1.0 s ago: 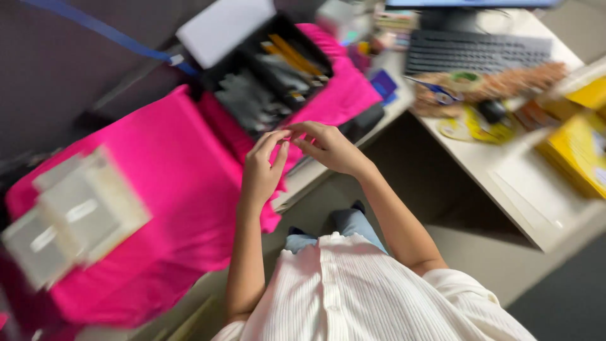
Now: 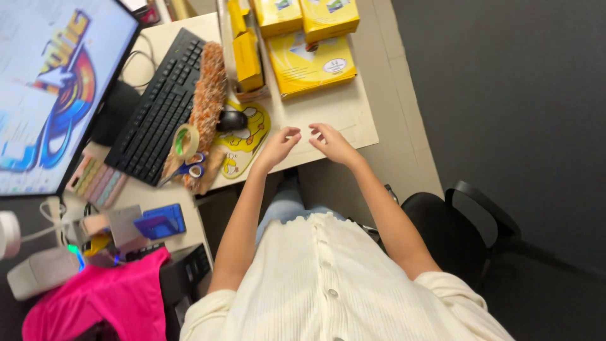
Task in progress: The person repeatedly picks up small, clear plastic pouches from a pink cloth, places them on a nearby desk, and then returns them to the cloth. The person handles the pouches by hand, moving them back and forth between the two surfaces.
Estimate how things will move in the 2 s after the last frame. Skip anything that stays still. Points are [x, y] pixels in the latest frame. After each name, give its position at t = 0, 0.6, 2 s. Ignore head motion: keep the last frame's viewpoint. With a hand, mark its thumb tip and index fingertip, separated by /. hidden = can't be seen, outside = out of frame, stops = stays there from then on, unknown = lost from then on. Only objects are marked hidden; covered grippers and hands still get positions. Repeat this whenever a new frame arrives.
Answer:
left hand: [299, 136]/[299, 130] [293, 130]/[277, 126] [340, 133]/[339, 132]
right hand: [310, 141]/[310, 126] [339, 121]/[353, 105] [358, 130]/[361, 116]

